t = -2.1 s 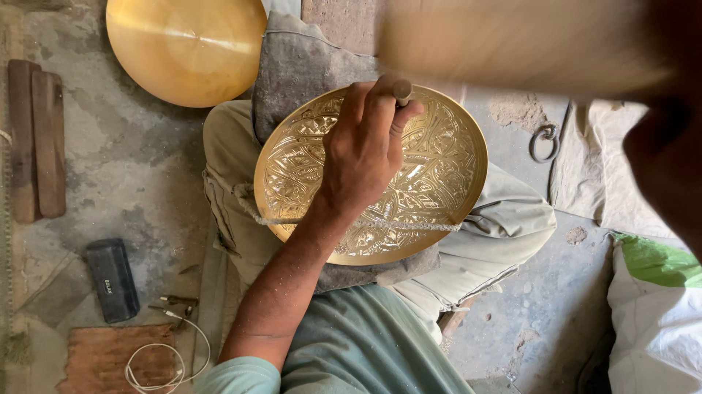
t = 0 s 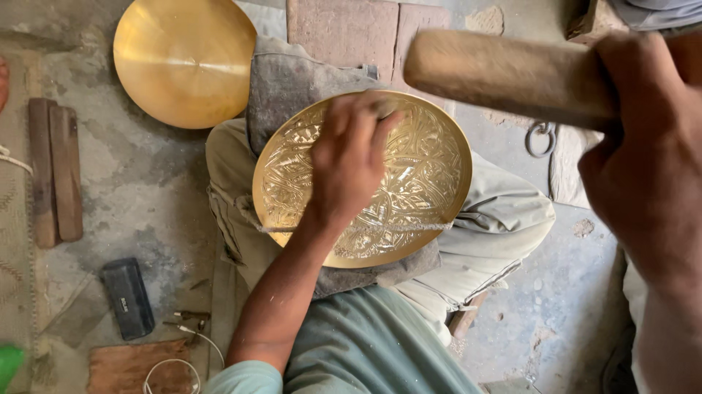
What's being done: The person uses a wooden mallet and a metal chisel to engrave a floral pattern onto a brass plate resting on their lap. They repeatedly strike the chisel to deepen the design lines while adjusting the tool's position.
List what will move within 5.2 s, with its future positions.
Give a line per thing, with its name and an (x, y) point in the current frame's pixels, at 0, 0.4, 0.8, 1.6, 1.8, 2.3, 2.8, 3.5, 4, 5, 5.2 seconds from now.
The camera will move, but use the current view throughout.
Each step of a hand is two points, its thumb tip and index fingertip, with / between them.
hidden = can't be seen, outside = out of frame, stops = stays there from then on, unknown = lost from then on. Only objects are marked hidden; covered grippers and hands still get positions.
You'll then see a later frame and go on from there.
wooden mallet: hidden (485, 254) (419, 328) (419, 328) (419, 328) (421, 320) (521, 266) (607, 189) (603, 186) (612, 180) (627, 168)
metal chisel: (381, 112) (195, 225) (249, 249) (241, 267) (219, 273) (281, 207) (428, 126) (431, 123) (430, 125) (424, 123) (426, 114)
engraved brass plate: (363, 178) (363, 178) (359, 191) (360, 205) (364, 192) stops
left hand: (390, 116)/(375, 103) (221, 221)/(199, 211) (266, 261)/(253, 246) (260, 272)/(244, 261) (249, 274)/(231, 261) (311, 216)/(292, 192) (425, 142)/(444, 112) (417, 142)/(438, 113) (416, 140)/(438, 115) (410, 139)/(428, 116) (411, 134)/(428, 109)

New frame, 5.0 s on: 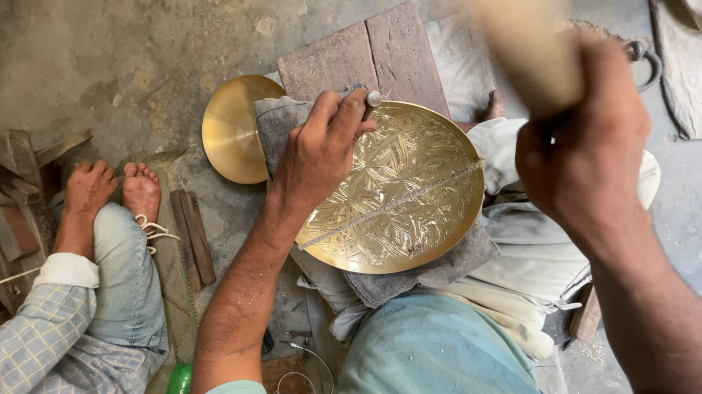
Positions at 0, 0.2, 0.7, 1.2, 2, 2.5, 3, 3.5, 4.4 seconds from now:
wooden mallet: (554, 82) (550, 60) (571, 49) (551, 69) (557, 74) (565, 72) (546, 86) (546, 53) (548, 88)
metal chisel: (371, 104) (369, 95) (366, 93) (361, 88) (357, 92) (352, 96) (353, 99) (357, 91) (351, 100)
left hand: (368, 123)/(366, 97) (366, 119)/(364, 91) (361, 110)/(363, 82) (360, 113)/(359, 84) (362, 114)/(358, 86) stops
right hand: (548, 110)/(561, 63) (523, 100)/(533, 48) (527, 91)/(547, 24) (522, 98)/(519, 41) (519, 99)/(519, 42) (522, 94)/(521, 38) (516, 92)/(509, 51) (513, 96)/(525, 33) (506, 91)/(513, 46)

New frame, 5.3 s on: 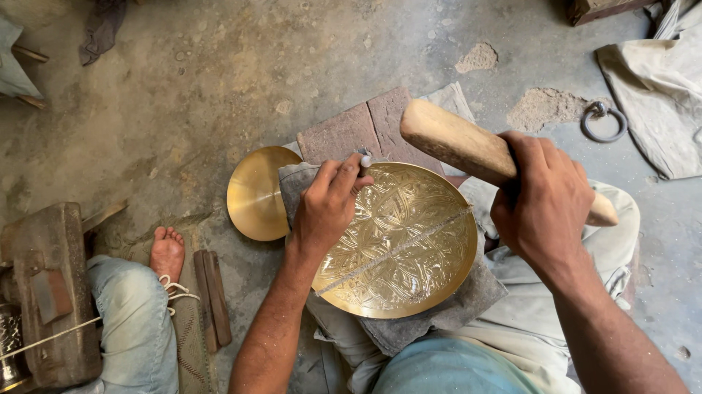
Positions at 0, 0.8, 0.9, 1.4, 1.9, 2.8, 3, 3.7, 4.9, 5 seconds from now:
wooden mallet: (509, 164) (487, 148) (499, 158) (489, 146) (491, 141) (508, 134) (515, 154) (495, 138) (497, 152) (481, 146)
right hand: (514, 184)/(506, 139) (483, 158)/(479, 119) (482, 155)/(476, 123) (474, 148)/(472, 115) (491, 157)/(488, 118) (489, 159)/(491, 120) (491, 144)/(475, 118) (483, 167)/(485, 123) (474, 149)/(466, 117) (482, 152)/(471, 117)

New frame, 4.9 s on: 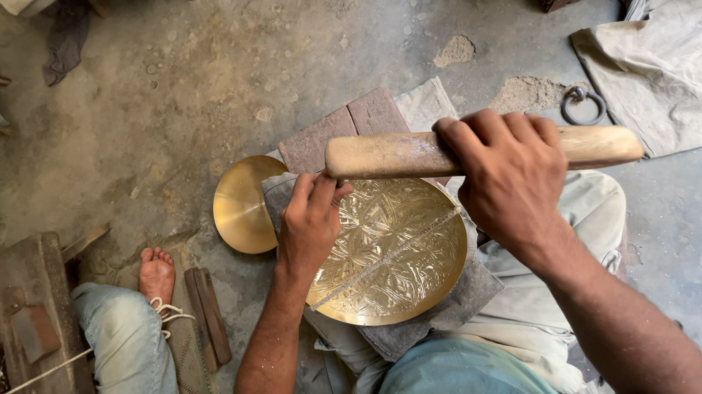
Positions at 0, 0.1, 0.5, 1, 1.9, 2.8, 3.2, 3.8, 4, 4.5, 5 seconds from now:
wooden mallet: (485, 152) (468, 147) (465, 144) (480, 150) (501, 161) (410, 161) (401, 161) (359, 183) (436, 147) (430, 146) (409, 172)
metal chisel: (339, 183) (338, 177) (338, 181) (340, 177) (283, 214) (320, 231) (314, 221) (313, 221) (310, 223) (314, 202) (324, 221)
left hand: (340, 188)/(339, 173) (341, 189)/(338, 172) (336, 191)/(338, 174) (345, 188)/(339, 176) (311, 205)/(288, 200) (324, 204)/(315, 208) (319, 201)/(309, 206) (325, 199)/(309, 198) (323, 197)/(311, 199) (332, 192)/(319, 193) (329, 201)/(318, 202)
right hand: (460, 150)/(450, 119) (469, 153)/(455, 118) (474, 161)/(466, 120) (470, 162)/(464, 121) (508, 176)/(492, 136) (348, 179)/(324, 161) (326, 183)/(307, 156) (348, 175)/(335, 151) (368, 153)/(368, 140) (381, 137)/(358, 124) (388, 166)/(345, 151)

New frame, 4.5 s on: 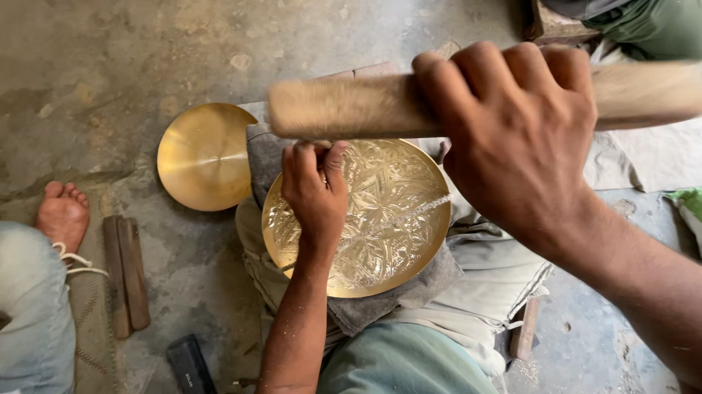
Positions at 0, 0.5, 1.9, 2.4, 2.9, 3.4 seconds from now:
wooden mallet: (499, 101) (476, 120) (473, 125) (411, 121) (411, 123) (476, 127)
metal chisel: (320, 150) (318, 176) hidden (317, 181) (321, 176) (336, 152)
left hand: (344, 144)/(327, 143) (330, 156)/(316, 156) (324, 163)/(310, 150) (327, 169)/(321, 162) (333, 156)/(319, 152) (347, 145)/(342, 137)
right hand: (446, 83)/(433, 60) (446, 114)/(420, 83) (484, 132)/(454, 90) (409, 117)/(384, 96) (439, 145)/(418, 122) (474, 153)/(472, 124)

